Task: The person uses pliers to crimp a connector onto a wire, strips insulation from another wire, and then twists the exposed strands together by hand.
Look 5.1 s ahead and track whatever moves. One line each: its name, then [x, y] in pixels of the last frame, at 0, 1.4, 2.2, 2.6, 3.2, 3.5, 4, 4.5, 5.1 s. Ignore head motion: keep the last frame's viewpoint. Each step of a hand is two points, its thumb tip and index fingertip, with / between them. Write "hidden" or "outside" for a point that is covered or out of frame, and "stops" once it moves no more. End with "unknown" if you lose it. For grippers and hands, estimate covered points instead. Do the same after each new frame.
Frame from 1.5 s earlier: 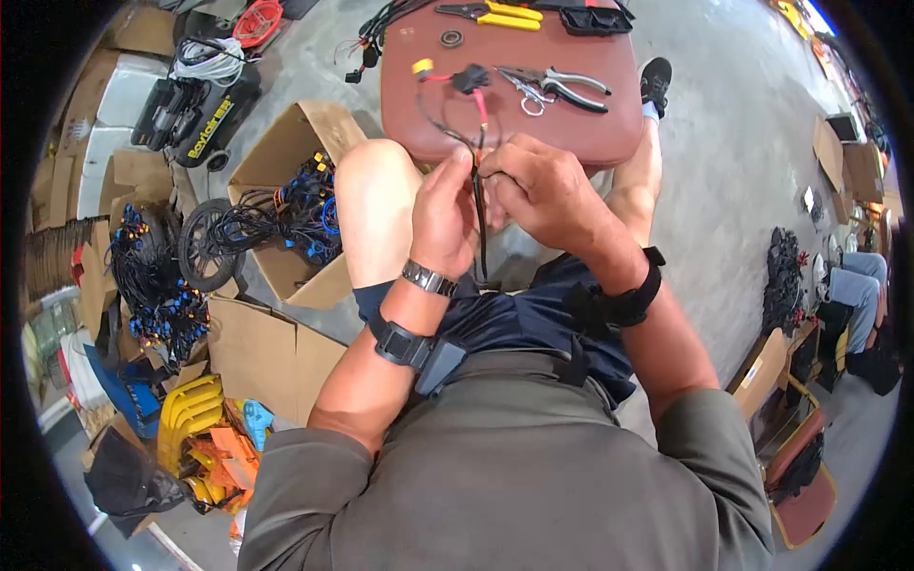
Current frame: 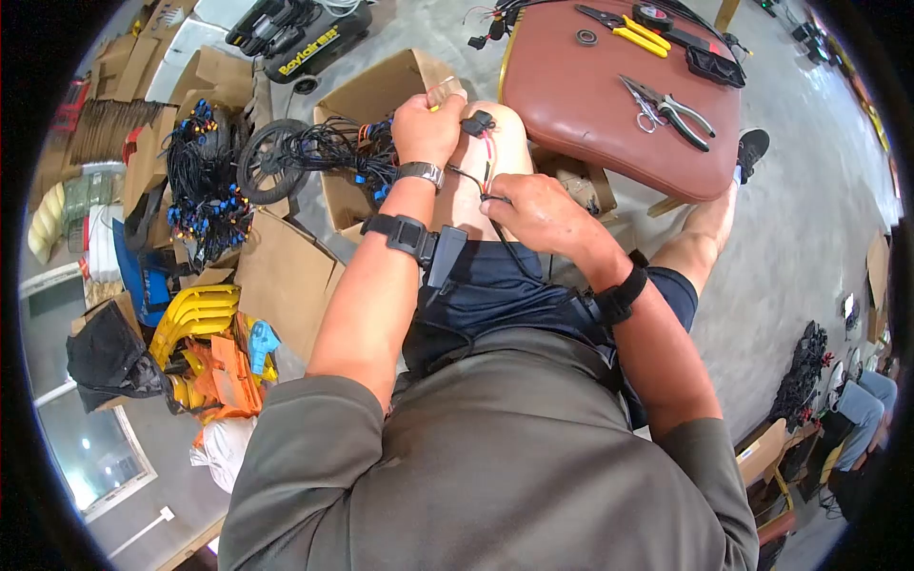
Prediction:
black wire harness with yellow connector and fuse holder: [483, 186] [484, 200] [484, 202] [487, 178] [524, 142] [547, 143] [586, 140] [663, 160] [673, 171]
left hand: [458, 95]/[447, 110] [459, 90]/[445, 117] [458, 91]/[443, 117] [455, 84]/[440, 111] [410, 112]/[404, 118] [547, 187]/[549, 197] [590, 224]/[605, 184] [623, 255]/[637, 227] [618, 231]/[627, 216]
right hand: [487, 206]/[496, 202] [502, 240]/[522, 245] [514, 265]/[539, 273] [569, 293]/[590, 301] [574, 269]/[586, 270] [561, 276]/[575, 273] [627, 247]/[628, 241] [664, 225]/[660, 220] [689, 197]/[681, 196]

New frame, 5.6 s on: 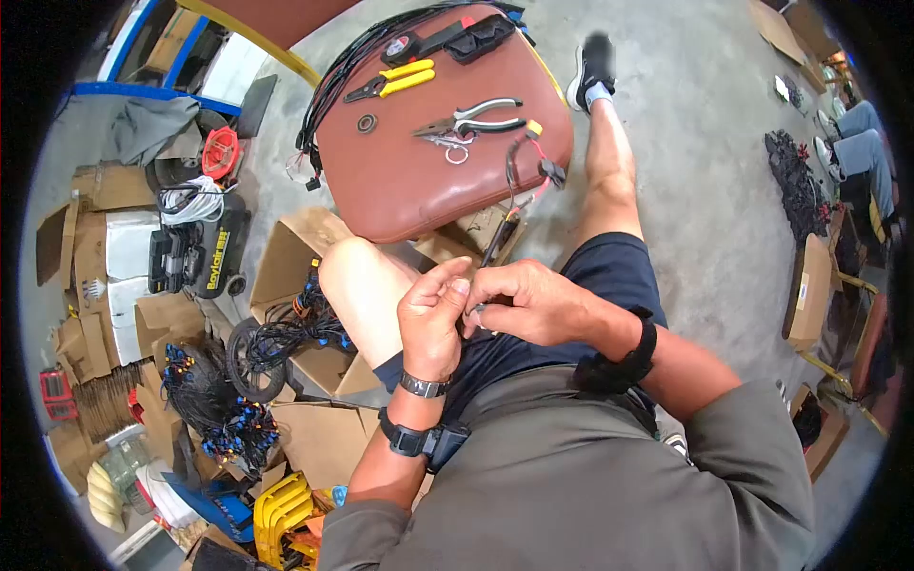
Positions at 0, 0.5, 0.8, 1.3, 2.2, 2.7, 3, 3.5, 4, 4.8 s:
black wire harness with yellow connector and fuse holder: [511, 217] [446, 210] [500, 216] [493, 209] [521, 223] [535, 238] [555, 266] [466, 258] [410, 223] [463, 238]
left hand: [462, 279]/[468, 264] [449, 298]/[452, 280] [468, 308]/[472, 281] [470, 295]/[472, 279] [487, 298]/[489, 276] [486, 308]/[493, 290] [492, 307]/[500, 291] [448, 284]/[451, 270] [416, 287]/[428, 284] [476, 308]/[481, 292]
right hand: [484, 319]/[476, 319] [491, 283]/[478, 281] [489, 261]/[474, 256] [487, 266]/[479, 262] [506, 300]/[511, 296] [510, 321]/[522, 328] [518, 328]/[530, 334] [542, 402]/[562, 392] [527, 314]/[528, 301] [464, 202]/[460, 218]

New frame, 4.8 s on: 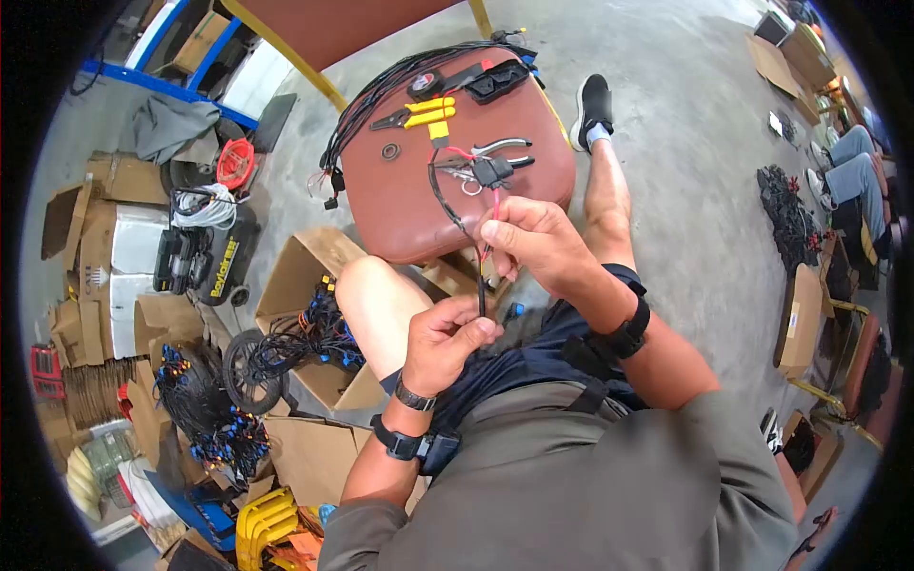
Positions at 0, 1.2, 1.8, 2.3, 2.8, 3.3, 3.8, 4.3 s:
black wire harness with yellow connector and fuse holder: [480, 257] [482, 278] [501, 288] [504, 315] [504, 324] [502, 299] [492, 272] [487, 284]
left hand: [487, 319]/[491, 306] [484, 293]/[475, 285] [487, 287]/[483, 276] [460, 252]/[457, 232] [451, 256]/[460, 236] [430, 248]/[444, 239] [454, 258]/[456, 238] [473, 270]/[475, 266]
right hand: [484, 225]/[479, 239] [506, 246]/[498, 217] [506, 240]/[497, 221] [495, 281]/[480, 256] [492, 282]/[469, 257] [502, 259]/[501, 207] [490, 275]/[489, 267] [485, 277]/[484, 293]

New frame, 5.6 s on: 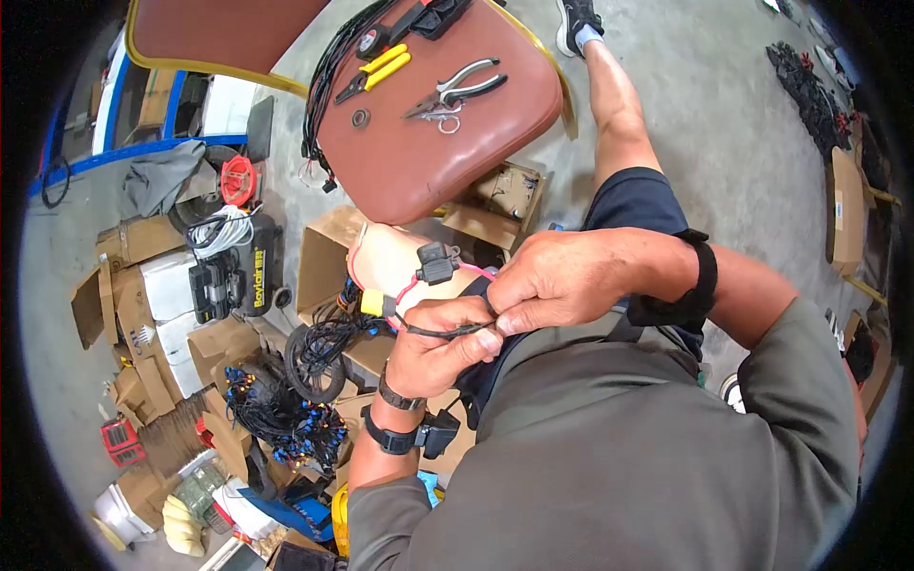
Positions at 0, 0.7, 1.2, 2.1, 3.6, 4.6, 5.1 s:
black wire harness with yellow connector and fuse holder: [488, 307] [496, 343] [478, 280] [417, 186] [438, 198] [408, 196] [407, 187]
long-nose pliers with grey and black handles: [451, 93] [451, 93] [451, 93] [451, 93] [451, 93] [450, 94] [441, 77]
left hand: [500, 337]/[493, 344] [497, 390]/[481, 389] [428, 299]/[439, 307] [392, 192]/[408, 191] [456, 211]/[442, 179] [440, 206]/[446, 213] [421, 188]/[431, 184]
right hand: [508, 330]/[532, 314] [523, 352]/[545, 324] [496, 301]/[511, 292] [445, 235]/[428, 193] [464, 183]/[480, 178] [455, 108]/[429, 91] [462, 71]/[460, 73]

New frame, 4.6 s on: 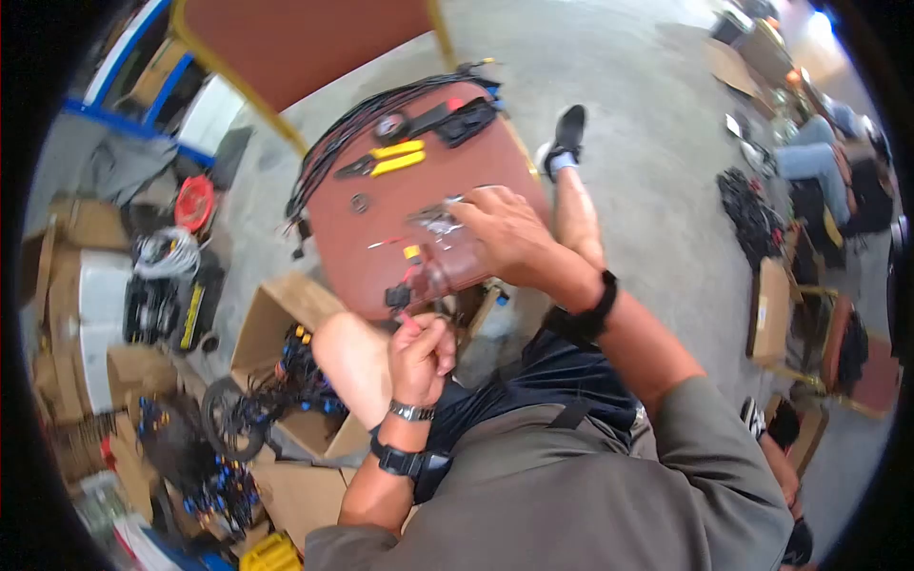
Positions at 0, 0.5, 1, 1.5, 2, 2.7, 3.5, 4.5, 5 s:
black wire harness with yellow connector and fuse holder: [410, 304] [411, 296] [419, 313] [441, 344] [457, 348] [436, 351] [441, 348] [452, 364] [454, 359]
long-nose pliers with grey and black handles: [457, 210] [464, 195] [497, 331] [490, 369] [496, 362] [486, 352] [494, 328] [516, 368] [510, 334]
left hand: [439, 320]/[443, 327] [423, 299]/[433, 298] [429, 315]/[442, 307] [448, 362]/[464, 344] [459, 368]/[475, 360] [444, 347]/[461, 362] [457, 347]/[472, 360] [478, 377]/[489, 366] [471, 365]/[474, 339]
right hand: [474, 235]/[456, 213] [497, 210]/[487, 205] [504, 367]/[487, 357] [511, 401]/[490, 399] [516, 387]/[497, 393] [498, 390]/[494, 341] [510, 358]/[509, 322] [541, 385]/[516, 400] [544, 342]/[528, 319]

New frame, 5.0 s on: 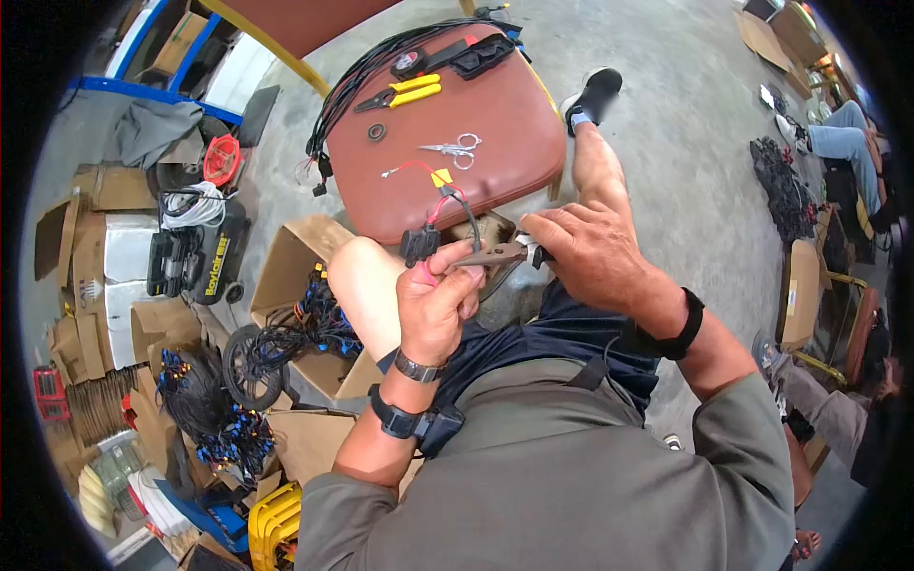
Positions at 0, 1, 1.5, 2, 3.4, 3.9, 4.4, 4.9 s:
black wire harness with yellow connector and fuse holder: [454, 264] [438, 253] [443, 250] [456, 245] [452, 244] [439, 242] [429, 241] [441, 237]
long-nose pliers with grey and black handles: [520, 251] [506, 232] [506, 222] [519, 229] [532, 250] [530, 261] [522, 247] [491, 125]
left hand: [471, 271]/[477, 245] [462, 264]/[463, 215] [471, 250]/[474, 227] [477, 246]/[486, 248] [465, 250]/[475, 220] [453, 238]/[453, 213] [440, 236]/[440, 219] [462, 237]/[457, 228]
right hand: [552, 254]/[534, 225] [538, 239]/[529, 189] [541, 226]/[520, 180] [554, 224]/[539, 199] [533, 276]/[528, 258] [530, 288]/[536, 282] [525, 274]/[538, 278] [488, 151]/[499, 124]

